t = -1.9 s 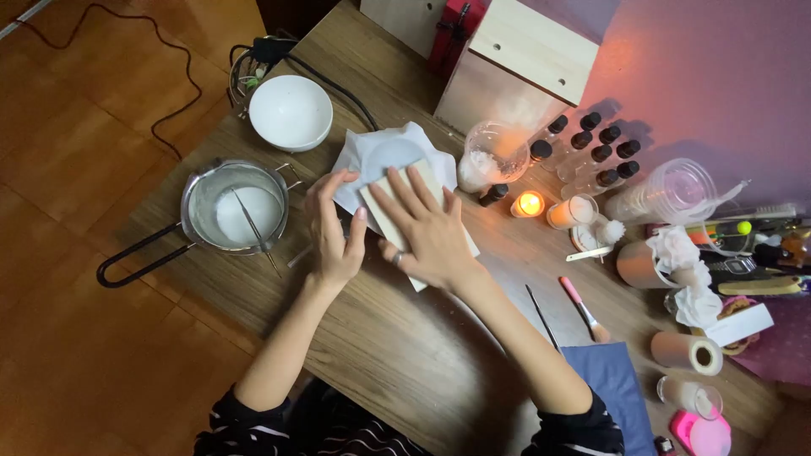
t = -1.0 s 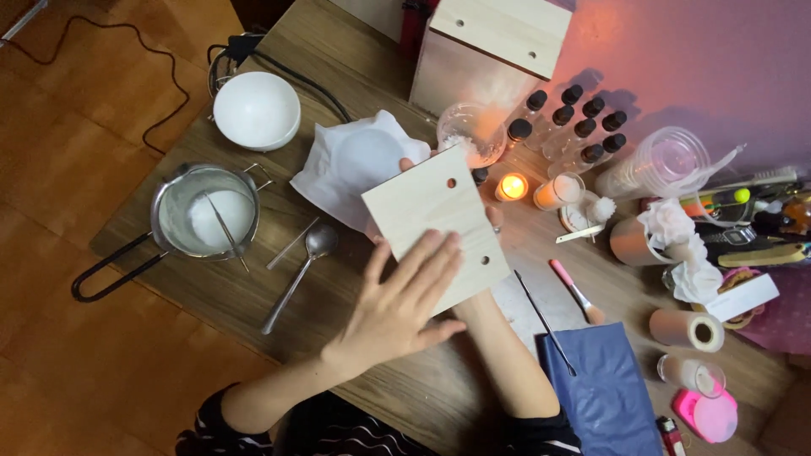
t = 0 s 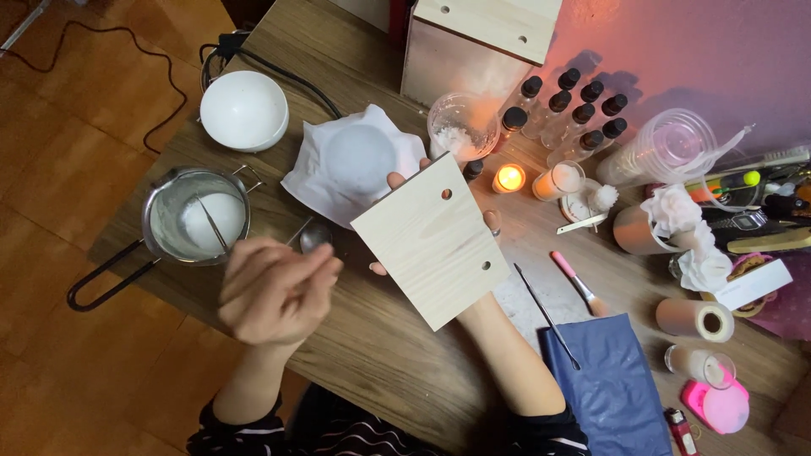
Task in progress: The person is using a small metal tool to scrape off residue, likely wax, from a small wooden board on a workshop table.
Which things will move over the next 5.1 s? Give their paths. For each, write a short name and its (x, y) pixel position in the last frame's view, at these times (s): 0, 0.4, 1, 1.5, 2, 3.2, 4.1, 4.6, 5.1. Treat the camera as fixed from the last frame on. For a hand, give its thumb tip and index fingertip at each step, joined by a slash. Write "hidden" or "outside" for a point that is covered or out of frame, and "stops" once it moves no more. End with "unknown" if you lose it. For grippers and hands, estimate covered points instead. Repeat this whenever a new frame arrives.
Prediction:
small pale wooden board with two holes: (431, 241) (438, 231) (495, 212) (500, 193) (470, 182) (502, 187) (498, 235) (502, 243) (404, 206)
left hand: (334, 256)/(326, 254) (356, 204)/(306, 150) (359, 245)/(317, 230) (356, 226)/(300, 200) (366, 233)/(305, 197) (364, 245)/(337, 230) (472, 184)/(451, 125) (456, 190)/(450, 205) (311, 173)/(309, 152)
right hand: (488, 224)/(418, 173) (473, 209)/(426, 174) (487, 236)/(446, 198) (521, 254)/(480, 214) (537, 269)/(505, 227) (533, 276)/(510, 227) (501, 258)/(476, 186) (475, 264)/(455, 177) (367, 231)/(359, 170)

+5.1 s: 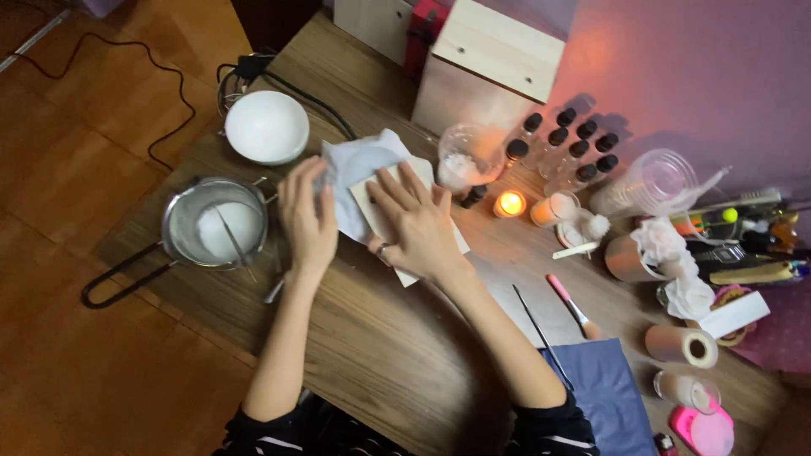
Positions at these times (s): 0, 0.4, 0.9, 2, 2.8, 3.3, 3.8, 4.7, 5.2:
small pale wooden board with two holes: (409, 222) (400, 208) (402, 214) (394, 203) (394, 218) (382, 203) (385, 195) (386, 207) (384, 197)
left hand: (325, 185)/(325, 166) (337, 198)/(337, 173) (340, 196)/(350, 180) (348, 197)/(348, 178) (352, 201)/(352, 178) (344, 198)/(341, 168) (340, 203)/(330, 163) (342, 204)/(339, 168) (342, 211)/(332, 166)
right hand: (374, 243)/(370, 186) (366, 230)/(362, 173) (368, 233)/(362, 178) (362, 228)/(350, 172) (358, 243)/(347, 189) (344, 229)/(345, 173) (356, 207)/(347, 165) (349, 204)/(368, 163) (349, 187)/(359, 147)

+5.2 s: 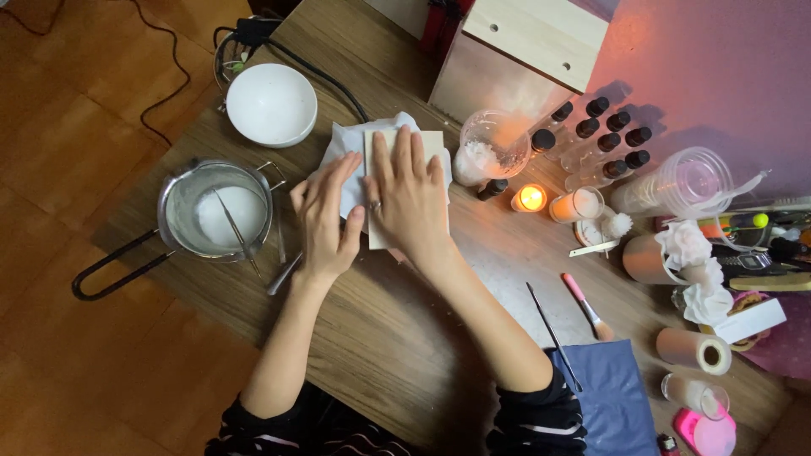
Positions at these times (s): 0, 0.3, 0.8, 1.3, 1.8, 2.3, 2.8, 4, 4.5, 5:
small pale wooden board with two holes: (405, 190) (408, 186) (404, 168) (400, 146) (395, 128) (389, 136) (405, 142) (376, 143) (375, 146) (381, 131)
left hand: (365, 208)/(353, 156) (361, 204)/(352, 154) (357, 202)/(351, 153) (361, 200)/(345, 149) (356, 196)/(336, 148) (354, 197)/(333, 147) (355, 197)/(329, 144) (361, 188)/(346, 150) (359, 189)/(346, 152) (354, 194)/(358, 175)
right hand: (368, 178)/(380, 134) (359, 194)/(380, 134) (352, 174)/(377, 114) (342, 162)/(360, 106) (352, 144)/(349, 95) (346, 150)/(343, 102) (361, 156)/(358, 107) (376, 155)/(355, 104) (341, 159)/(351, 107) (340, 141)/(356, 88)

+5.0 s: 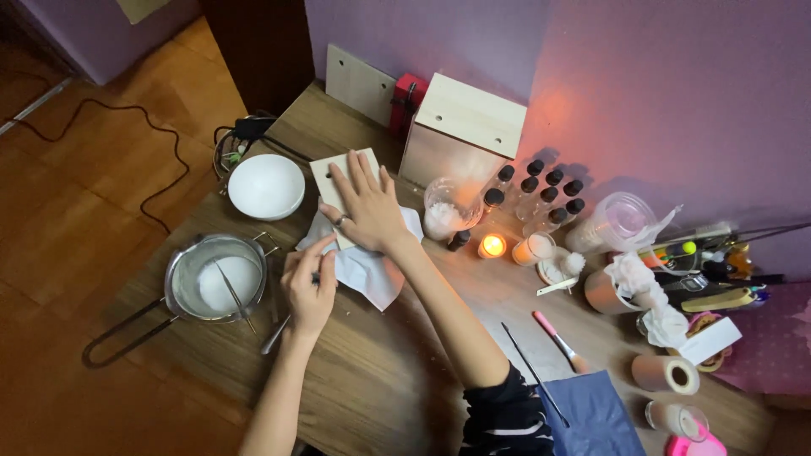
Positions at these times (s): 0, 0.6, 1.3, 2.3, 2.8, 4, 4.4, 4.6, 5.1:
small pale wooden board with two holes: (354, 199) (345, 242) (383, 261) (383, 258) (383, 261) (383, 260) (383, 262) (383, 261) (378, 253)
left hand: (332, 250)/(334, 235) (329, 260)/(342, 258) (315, 274)/(321, 259) (361, 265)/(346, 287) (359, 262)/(347, 289) (349, 256)/(344, 249) (350, 256)/(337, 232) (347, 255)/(333, 227) (347, 255)/(329, 227)
right hand: (319, 209)/(331, 167) (323, 269)/(320, 212) (407, 253)/(413, 206) (415, 242)/(414, 220) (391, 252)/(401, 225) (353, 274)/(365, 223) (358, 278)/(361, 234) (358, 280)/(361, 233) (352, 270)/(358, 212)

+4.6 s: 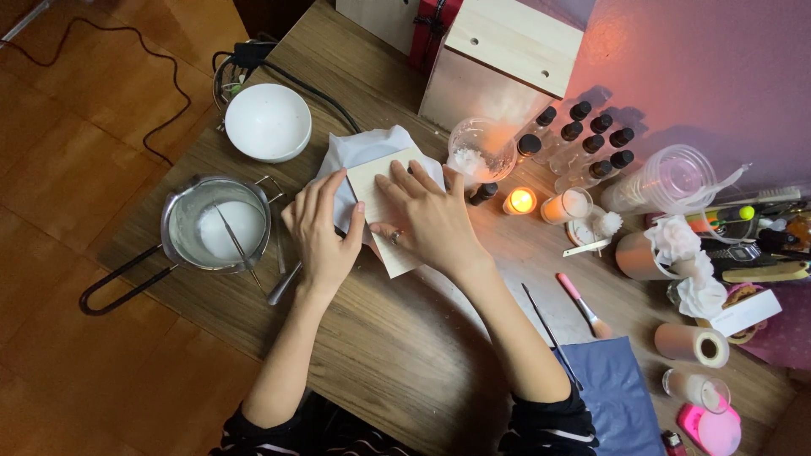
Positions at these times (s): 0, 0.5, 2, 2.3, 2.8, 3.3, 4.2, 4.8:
small pale wooden board with two holes: (400, 212) (396, 202) (398, 213) (392, 203) (390, 208) (398, 187) (407, 184) (387, 180)
left hand: (361, 202)/(345, 170) (361, 203)/(341, 170) (349, 201)/(342, 176) (344, 200)/(346, 180) (346, 201)/(342, 179) (339, 199)/(334, 171) (355, 205)/(348, 174) (323, 214)/(350, 219)
right hand: (373, 231)/(377, 179) (366, 219)/(374, 154) (363, 237)/(374, 167) (360, 229)/(361, 157) (359, 242)/(358, 149) (366, 210)/(373, 120) (372, 210)/(385, 126) (366, 208)/(369, 126)

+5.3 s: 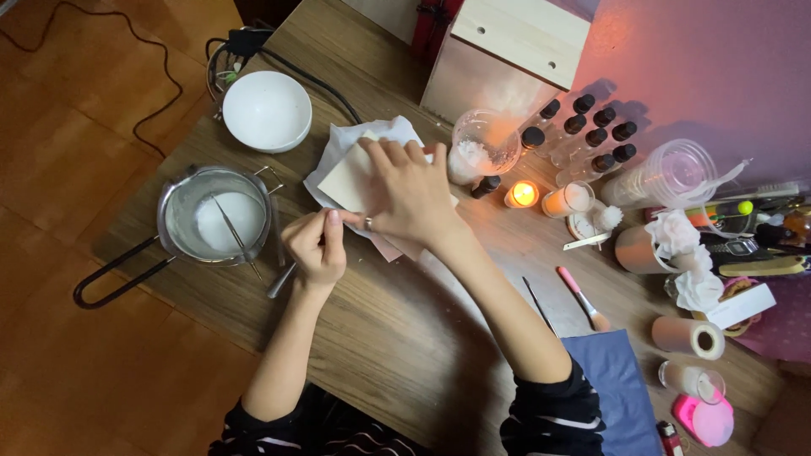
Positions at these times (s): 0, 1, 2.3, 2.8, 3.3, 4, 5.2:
small pale wooden board with two holes: (387, 196) (422, 186) (420, 184) (401, 180) (390, 176) (393, 155) (389, 187)
left hand: (332, 208)/(360, 221) (362, 195)/(358, 174) (362, 195)/(357, 177) (359, 196)/(349, 166) (360, 202)/(351, 168) (350, 200)/(345, 169) (346, 206)/(341, 173)
right hand: (369, 228)/(362, 141) (407, 210)/(401, 149) (396, 211)/(405, 148) (373, 199)/(377, 140) (363, 197)/(368, 140) (359, 171)/(372, 121) (352, 205)/(365, 152)

